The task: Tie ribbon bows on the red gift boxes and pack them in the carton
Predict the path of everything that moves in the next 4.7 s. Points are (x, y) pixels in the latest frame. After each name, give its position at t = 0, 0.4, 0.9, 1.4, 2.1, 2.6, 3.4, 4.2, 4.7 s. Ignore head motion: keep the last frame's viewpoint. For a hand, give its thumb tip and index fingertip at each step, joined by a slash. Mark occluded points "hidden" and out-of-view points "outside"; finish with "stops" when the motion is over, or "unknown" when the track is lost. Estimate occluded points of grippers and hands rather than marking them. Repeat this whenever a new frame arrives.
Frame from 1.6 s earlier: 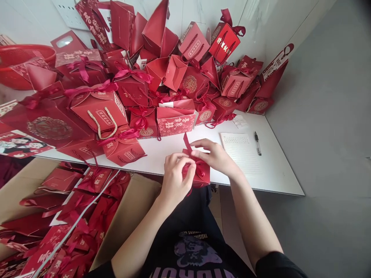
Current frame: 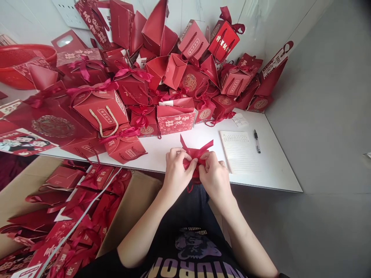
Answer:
left hand: (193, 159)/(191, 162) (194, 159)/(191, 162) (193, 159)/(192, 162) (194, 159)/(192, 162) (196, 161)/(193, 161) (188, 161)/(181, 158) (184, 159)/(178, 168) (187, 146)/(188, 146) (192, 143)/(189, 146)
right hand: (205, 165)/(202, 162) (206, 164)/(205, 173) (209, 164)/(209, 178) (207, 165)/(209, 168) (185, 145)/(186, 148) (202, 167)/(213, 177) (210, 161)/(216, 169) (209, 145)/(207, 148) (198, 141)/(201, 144)

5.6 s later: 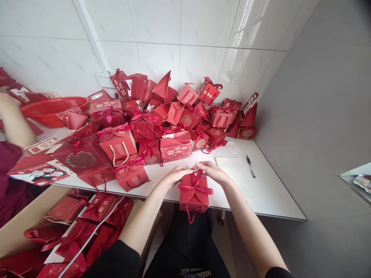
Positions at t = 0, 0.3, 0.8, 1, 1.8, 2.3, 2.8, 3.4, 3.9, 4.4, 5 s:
left hand: (194, 171)/(191, 176) (189, 167)/(189, 171) (194, 186)/(196, 185) (195, 187)/(196, 188) (195, 188)/(197, 190) (194, 188)/(197, 187) (194, 186)/(197, 189) (186, 183)/(182, 187) (192, 192)/(184, 191) (188, 187)/(180, 196) (186, 186)/(179, 195)
right hand: (194, 163)/(193, 170) (189, 172)/(190, 168) (190, 171)/(189, 168) (190, 170)/(189, 163) (202, 164)/(203, 173) (189, 167)/(194, 170) (191, 166)/(196, 170) (209, 184)/(212, 189) (207, 182)/(212, 193) (208, 185)/(212, 193) (209, 185)/(217, 194)

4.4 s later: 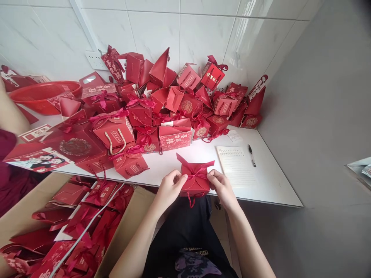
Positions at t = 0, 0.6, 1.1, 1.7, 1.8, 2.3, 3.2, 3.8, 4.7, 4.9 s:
small red gift box with ribbon bow: (195, 179) (195, 180) (194, 180) (195, 177) (195, 177) (189, 170) (195, 174) stops
left hand: (186, 175)/(179, 184) (184, 175)/(178, 183) (184, 173)/(177, 181) (207, 186)/(186, 168) (205, 186)/(187, 169) (169, 170)/(168, 160) (192, 171)/(193, 170) stops
right hand: (207, 174)/(211, 182) (208, 174)/(216, 182) (208, 175)/(215, 182) (214, 164)/(215, 172) (210, 159)/(211, 167) (205, 178)/(207, 185) (187, 192)/(189, 202) (184, 194)/(188, 203) (225, 178)/(223, 189) (213, 176)/(213, 187)

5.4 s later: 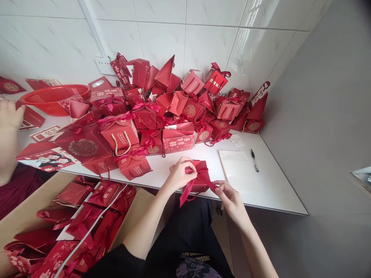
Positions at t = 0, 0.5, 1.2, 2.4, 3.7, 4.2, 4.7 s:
left hand: (194, 173)/(195, 174) (194, 174)/(195, 174) (189, 167)/(183, 174) (188, 167)/(186, 172) (190, 169)/(187, 174) (190, 170)/(187, 172) (194, 177)/(185, 173)
right hand: (216, 187)/(218, 196) (217, 193)/(223, 204) (205, 168)/(206, 173) (209, 169)/(212, 178) (209, 170)/(212, 179) (209, 171)/(213, 180) (206, 178)/(210, 182)

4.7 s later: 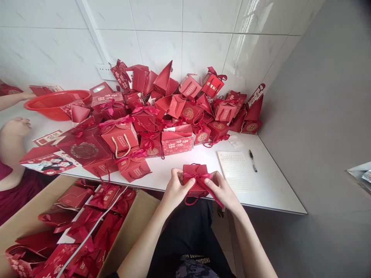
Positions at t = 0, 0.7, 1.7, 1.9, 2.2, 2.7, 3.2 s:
left hand: (192, 178)/(184, 174) (185, 184)/(183, 178) (186, 188)/(190, 191) (187, 189)/(190, 193) (186, 190)/(188, 195) (170, 198)/(172, 202) (187, 178)/(181, 192)
right hand: (204, 178)/(209, 182) (209, 186)/(210, 185) (211, 186)/(215, 196) (211, 190)/(211, 198) (210, 192)/(210, 200) (213, 199)/(213, 207) (216, 187)/(213, 192)

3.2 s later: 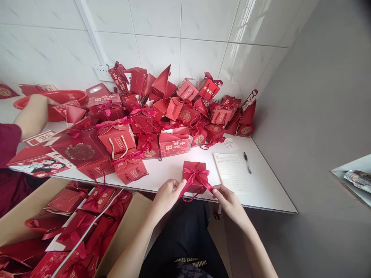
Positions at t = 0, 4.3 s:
left hand: (184, 180)/(178, 193) (189, 242)/(191, 245)

